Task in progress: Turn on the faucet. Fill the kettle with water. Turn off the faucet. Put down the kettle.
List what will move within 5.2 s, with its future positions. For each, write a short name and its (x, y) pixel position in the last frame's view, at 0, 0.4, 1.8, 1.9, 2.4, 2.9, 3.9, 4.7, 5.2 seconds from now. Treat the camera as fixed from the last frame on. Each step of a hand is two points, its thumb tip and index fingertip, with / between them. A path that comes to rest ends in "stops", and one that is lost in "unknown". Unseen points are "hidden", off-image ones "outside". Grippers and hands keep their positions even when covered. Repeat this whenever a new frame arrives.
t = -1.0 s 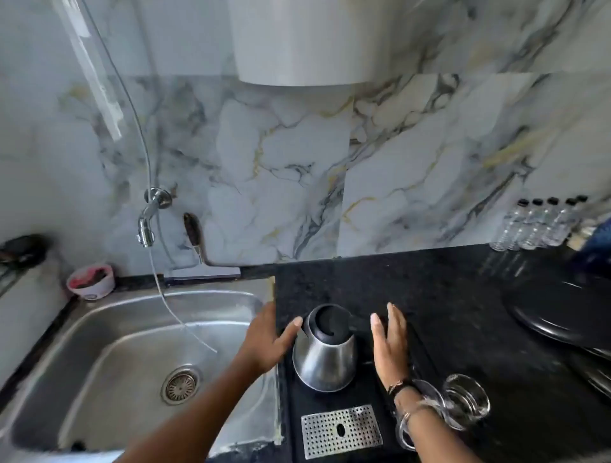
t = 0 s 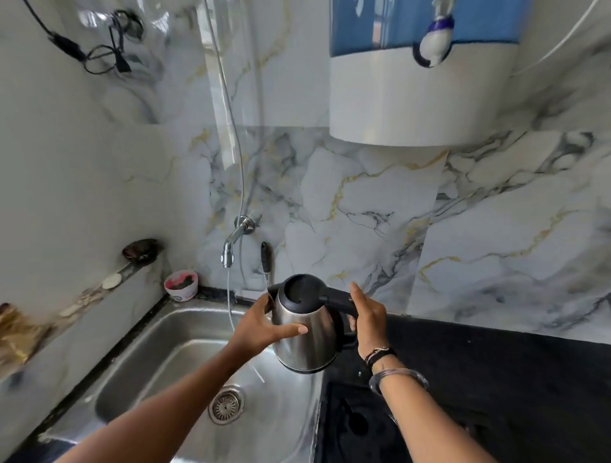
stainless steel electric kettle: (305, 325) (241, 298) (210, 299) (209, 298) (223, 304) (224, 296) (223, 299) (243, 310) (301, 319)
left hand: (305, 332)/(290, 294) (243, 300)/(239, 269) (237, 309)/(241, 278) (244, 302)/(246, 272) (230, 247)/(209, 259) (234, 261)/(222, 253) (233, 259)/(225, 260) (255, 260)/(256, 244) (306, 334)/(300, 276)
right hand: (350, 285)/(352, 312) (286, 263)/(291, 289) (263, 292)/(255, 297) (265, 292)/(257, 296) (265, 289)/(261, 298) (265, 283)/(262, 290) (263, 284)/(261, 291) (291, 289)/(286, 297) (347, 294)/(341, 301)

